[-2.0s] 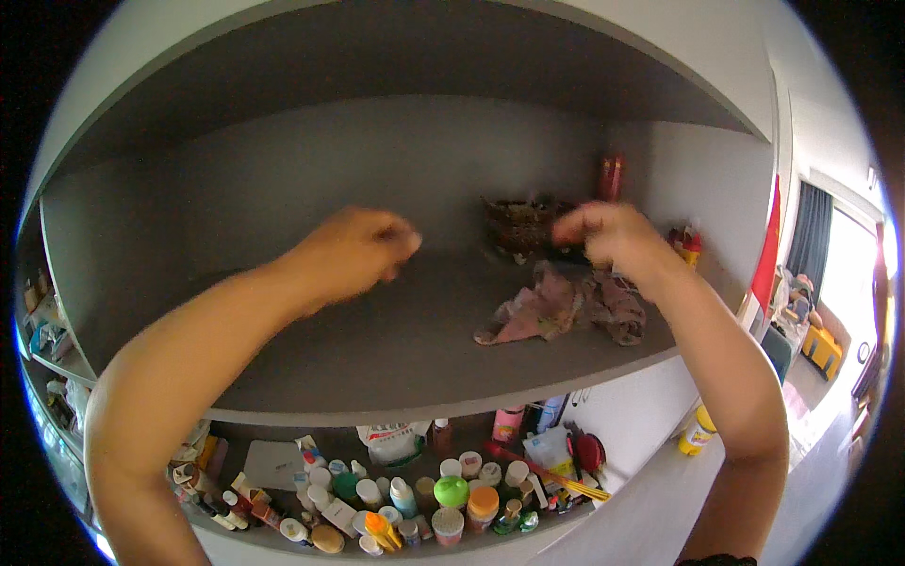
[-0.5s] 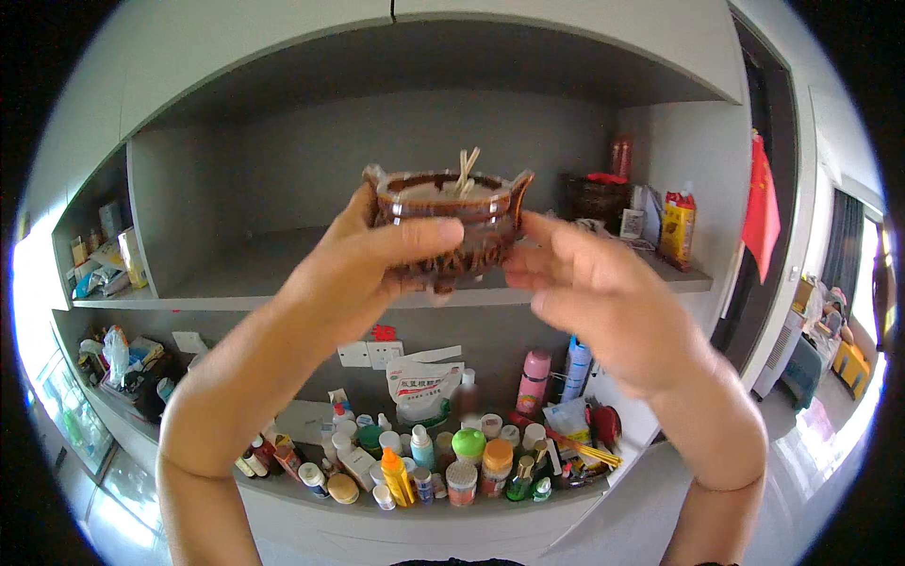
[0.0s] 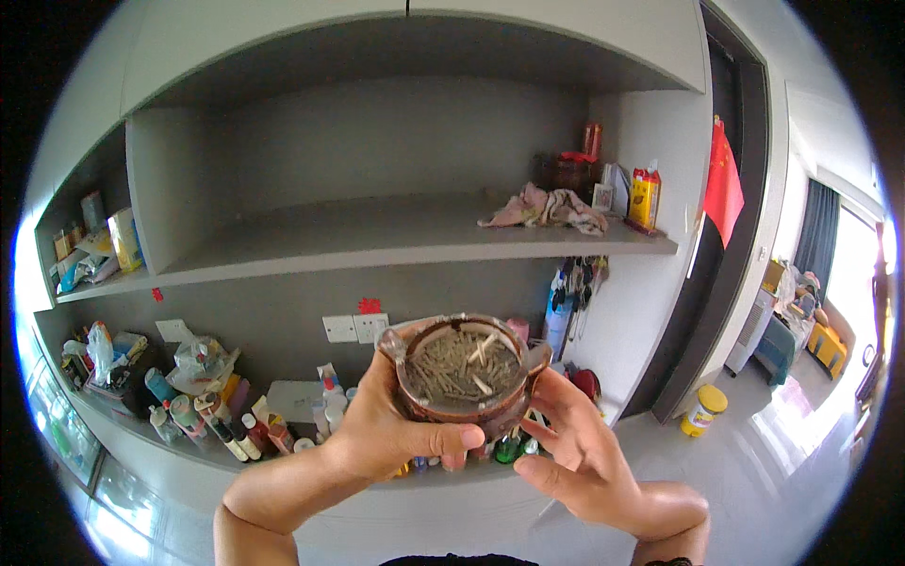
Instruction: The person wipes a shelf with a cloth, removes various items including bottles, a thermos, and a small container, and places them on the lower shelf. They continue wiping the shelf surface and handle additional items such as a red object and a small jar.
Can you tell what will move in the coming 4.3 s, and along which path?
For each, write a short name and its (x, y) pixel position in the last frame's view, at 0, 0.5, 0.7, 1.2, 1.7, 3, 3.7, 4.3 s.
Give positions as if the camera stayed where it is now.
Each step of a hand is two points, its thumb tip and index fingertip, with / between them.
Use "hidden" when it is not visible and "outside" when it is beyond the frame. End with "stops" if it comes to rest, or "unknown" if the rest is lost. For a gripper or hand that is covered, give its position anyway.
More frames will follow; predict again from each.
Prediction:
brown ceramic incense burner: (462, 378) (466, 460) (464, 470) (425, 458) (436, 447) (458, 501) (464, 462) (466, 458)
pink cleaning cloth: (549, 209) (549, 209) (549, 209) (549, 209) (535, 200) (477, 433) (539, 456) (548, 450)
left hand: (493, 440)/(446, 327) (471, 506)/(444, 426) (462, 518)/(437, 429) (434, 499)/(416, 423) (445, 492)/(421, 414) (438, 535)/(456, 462) (473, 497)/(459, 432) (486, 491)/(442, 432)
right hand: (515, 470)/(539, 362) (478, 494)/(490, 428) (476, 501)/(488, 433) (488, 437)/(495, 373) (536, 208)/(556, 192) (475, 443)/(478, 417) (535, 471)/(535, 439) (526, 484)/(506, 447)

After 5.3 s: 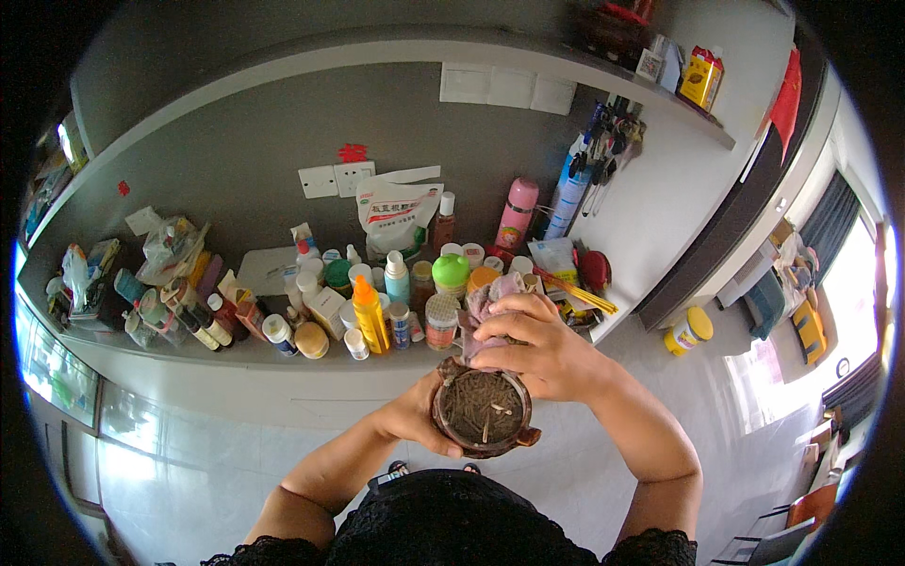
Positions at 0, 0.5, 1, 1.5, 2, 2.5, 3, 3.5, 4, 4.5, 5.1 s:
brown ceramic incense burner: (482, 410) (469, 378) (460, 334) (444, 329) (436, 331) (446, 343) (478, 332) (489, 373) (489, 385) (487, 387) (465, 359)
pink cleaning cloth: (495, 308) (550, 362) (534, 356) (509, 351) (494, 354) (503, 327) (540, 323) (539, 330) (502, 314) (554, 312) (540, 356)
left hand: (458, 457)/(489, 371) (461, 429)/(466, 334) (480, 379)/(434, 304) (460, 365)/(431, 300) (426, 365)/(439, 298) (423, 375)/(457, 301) (488, 377)/(444, 298) (494, 436)/(467, 325) (489, 440)/(475, 338) (486, 442)/(471, 341) (468, 415)/(445, 319)
right hand: (512, 364)/(483, 362) (554, 387)/(531, 372) (528, 374)/(532, 342) (504, 361)/(506, 328) (481, 372)/(500, 326) (504, 344)/(501, 305) (527, 335)/(533, 295) (536, 334)/(520, 313) (494, 322)/(490, 300) (542, 322)/(551, 294) (539, 365)/(528, 325)

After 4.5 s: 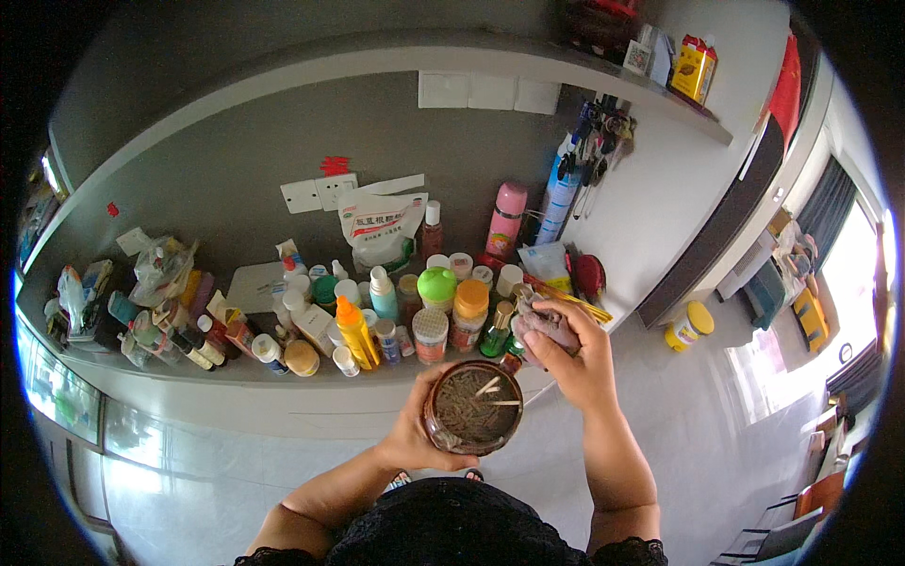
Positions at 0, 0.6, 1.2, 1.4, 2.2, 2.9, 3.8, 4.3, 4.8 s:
brown ceramic incense burner: (474, 408) (450, 380) (445, 374) (448, 380) (440, 368) (450, 381) (442, 379) (440, 382) (448, 390)
pink cleaning cloth: (542, 327) (528, 375) (510, 400) (522, 390) (503, 408) (536, 392) (506, 413) (511, 412) (518, 341)
left hand: (475, 462)/(456, 361) (454, 437)/(428, 338) (456, 428)/(418, 334) (457, 435)/(424, 337) (467, 416)/(403, 332) (470, 426)/(422, 345) (464, 423)/(411, 343) (454, 437)/(412, 343) (450, 442)/(429, 348)
right hand: (530, 338)/(539, 308) (527, 384)/(513, 344) (512, 429)/(486, 374) (526, 406)/(498, 351) (504, 428)/(483, 365) (495, 438)/(446, 397) (499, 443)/(453, 401) (511, 421)/(483, 366) (513, 348)/(517, 326)

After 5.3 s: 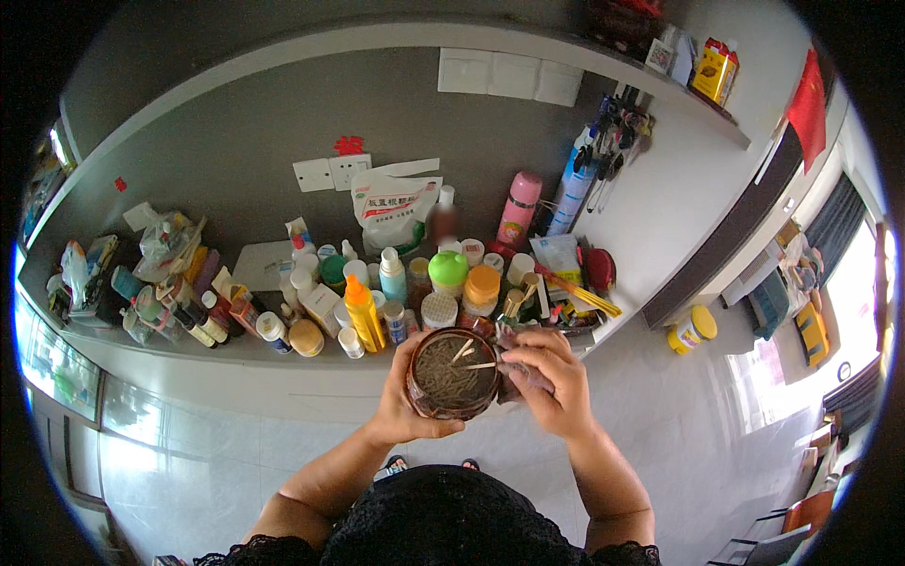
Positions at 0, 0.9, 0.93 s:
pink cleaning cloth: (526, 366) (515, 382) (513, 387)
left hand: (461, 431)/(431, 333) (484, 408)/(422, 327) (483, 407)/(422, 326)
right hand: (511, 372)/(509, 357) (494, 408)/(497, 379) (487, 417)/(487, 389)

